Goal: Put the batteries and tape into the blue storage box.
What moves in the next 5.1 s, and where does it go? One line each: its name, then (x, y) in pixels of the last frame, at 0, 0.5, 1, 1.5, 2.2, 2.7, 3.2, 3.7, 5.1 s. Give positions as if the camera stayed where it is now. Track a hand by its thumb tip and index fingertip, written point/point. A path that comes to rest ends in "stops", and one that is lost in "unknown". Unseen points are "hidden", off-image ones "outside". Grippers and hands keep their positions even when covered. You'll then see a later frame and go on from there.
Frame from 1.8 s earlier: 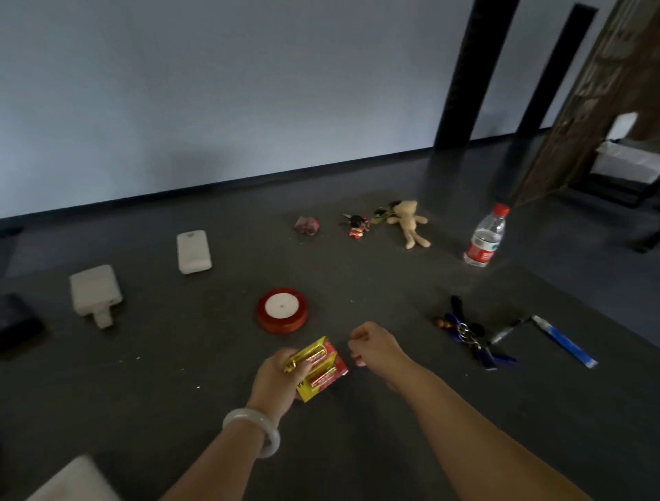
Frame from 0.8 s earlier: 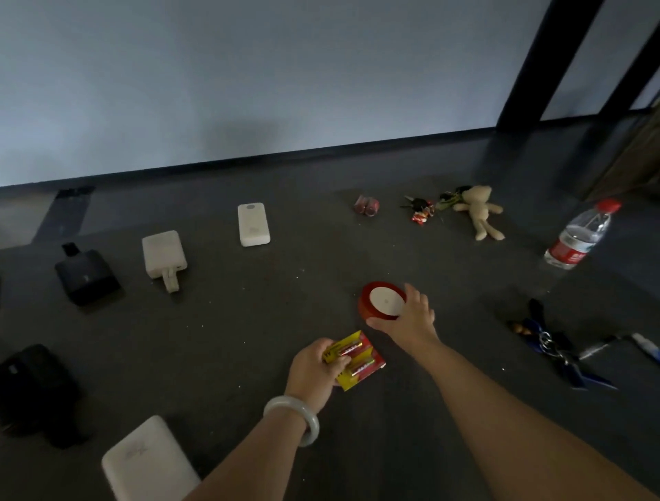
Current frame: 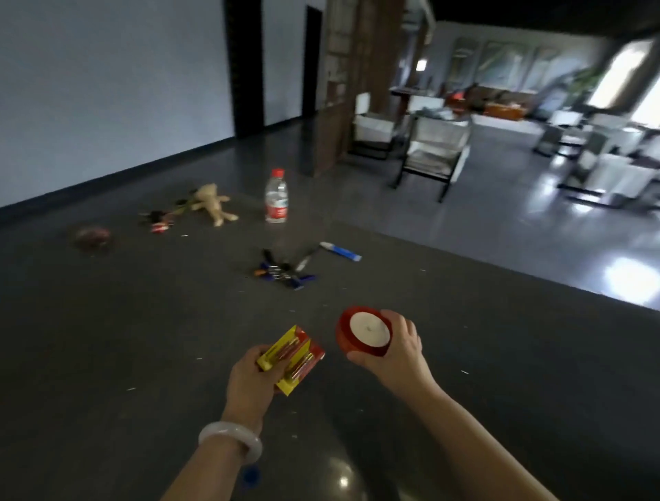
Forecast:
yellow and red battery pack: (293, 358) outside outside outside outside outside outside outside outside
red tape roll with white center: (366, 332) outside outside outside outside outside outside stops
left hand: (286, 364)/(282, 354) (625, 482)/(619, 462) outside outside outside outside outside outside outside
right hand: (348, 353)/(383, 309) outside outside outside outside outside outside outside outside

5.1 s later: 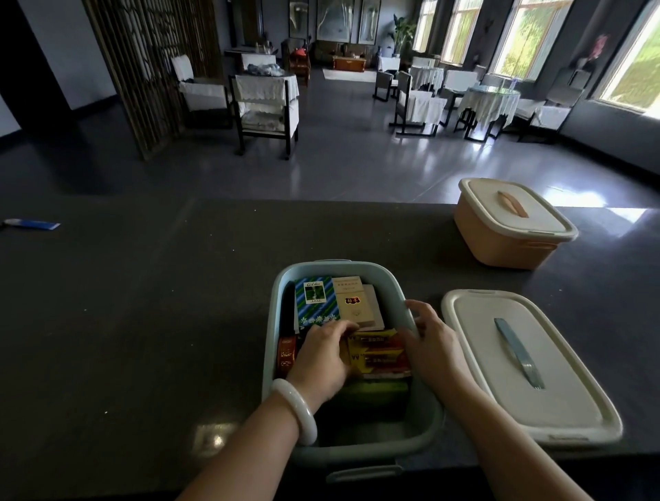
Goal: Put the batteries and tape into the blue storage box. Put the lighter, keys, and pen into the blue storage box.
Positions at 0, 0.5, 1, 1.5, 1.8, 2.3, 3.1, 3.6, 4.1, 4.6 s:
yellow and red battery pack: (377, 353) (378, 353) (354, 354) hidden hidden hidden hidden hidden hidden hidden
left hand: (358, 358)/(359, 320) (360, 363)/(361, 323) (299, 328)/(293, 299) outside outside outside outside outside outside outside
right hand: (400, 327)/(402, 301) (400, 328)/(402, 301) (332, 290)/(339, 276) (87, 339)/(104, 315) outside outside outside outside outside outside

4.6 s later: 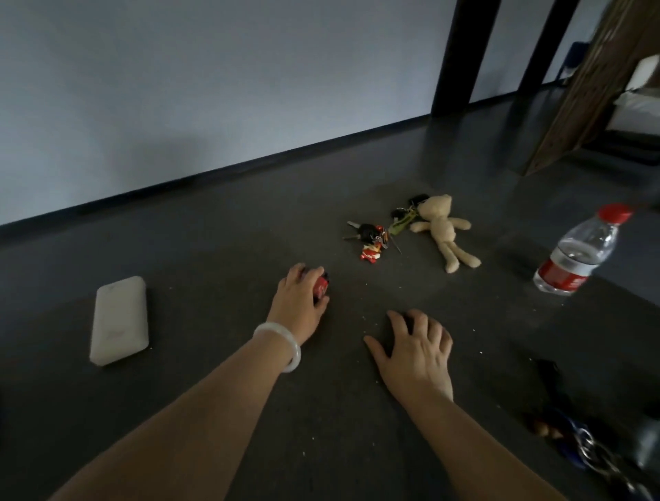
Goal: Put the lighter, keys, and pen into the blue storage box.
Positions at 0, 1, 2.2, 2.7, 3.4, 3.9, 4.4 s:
red and black wrapped batteries: (317, 285) outside (430, 499) outside outside outside outside
black and clear pen: (659, 429) (659, 429) (641, 448) outside outside outside outside
left hand: (328, 299)/(321, 267) outside/(441, 469) outside/(442, 469) outside/(445, 470) outside/(440, 467) outside/(455, 491) outside
right hand: (368, 333)/(391, 309) (589, 481)/(612, 431) (654, 486)/(659, 496) outside outside outside outside

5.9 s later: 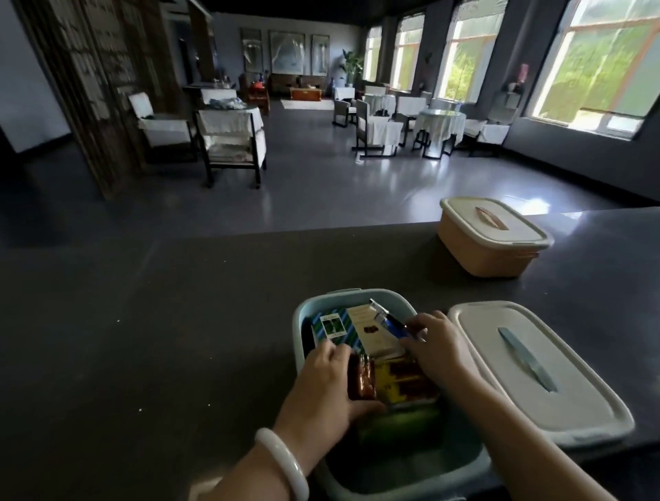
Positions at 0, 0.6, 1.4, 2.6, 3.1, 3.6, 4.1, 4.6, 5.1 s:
black and clear pen: (393, 318) (384, 318) (378, 322) (364, 308) (346, 302) (357, 322) stops
blue tube with white cap: (395, 327) (385, 327) (380, 332) (371, 318) (351, 311) stops
left hand: (386, 403)/(361, 343) (378, 385)/(362, 350) (373, 383)/(358, 351) (306, 336)/(299, 315) stops
right hand: (400, 336)/(403, 322) (387, 335)/(387, 319) (384, 340)/(384, 322) (372, 325)/(366, 310) (359, 316)/(350, 301) (367, 324)/(361, 319) (364, 319)/(364, 314) stops

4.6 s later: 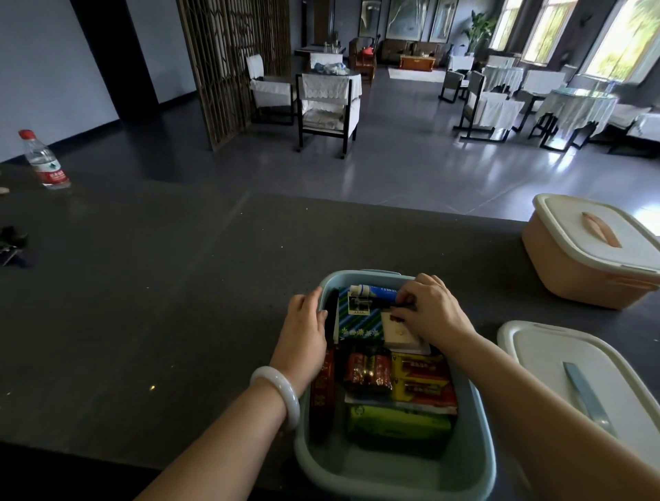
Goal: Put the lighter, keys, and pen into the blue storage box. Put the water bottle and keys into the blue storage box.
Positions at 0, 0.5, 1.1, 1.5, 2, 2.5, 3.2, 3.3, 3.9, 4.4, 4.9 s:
black and clear pen: (383, 304) (384, 305) (395, 310) stops
water bottle with red cap and label: (44, 161) (44, 161) (44, 161) (44, 161) (44, 161) (44, 161) (44, 161) (44, 161) (40, 162) (36, 196) (73, 224)
left hand: (321, 307)/(320, 283) (324, 307)/(321, 283) (172, 374)/(149, 367) outside outside outside (5, 231)/(8, 222) (3, 228)/(5, 220) (3, 229)/(10, 225) outside/(1, 226) (7, 251)/(9, 247)
right hand: (393, 310)/(397, 302) (392, 308)/(396, 301) (200, 334)/(212, 321) (44, 357)/(82, 343) outside/(7, 313) (14, 258)/(39, 253) (25, 222)/(44, 213) (29, 216)/(47, 206) (30, 178)/(52, 169) (24, 216)/(46, 203) (54, 245)/(84, 232)

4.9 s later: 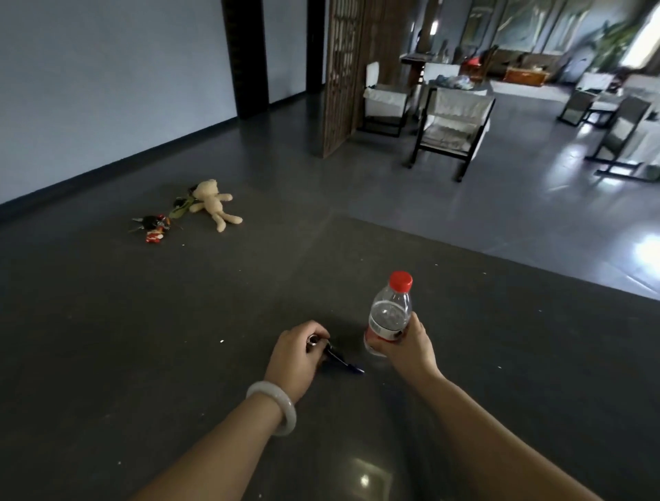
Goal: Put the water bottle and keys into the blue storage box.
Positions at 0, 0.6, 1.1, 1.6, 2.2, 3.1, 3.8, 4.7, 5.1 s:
bunch of keys with blue and black fobs: (324, 347) outside outside outside outside outside outside hidden outside
water bottle with red cap and label: (390, 314) outside outside hidden hidden hidden outside hidden hidden
left hand: (323, 343)/(329, 340) (647, 497)/outside outside outside outside outside outside unknown
right hand: (366, 339)/(389, 320) outside outside unknown

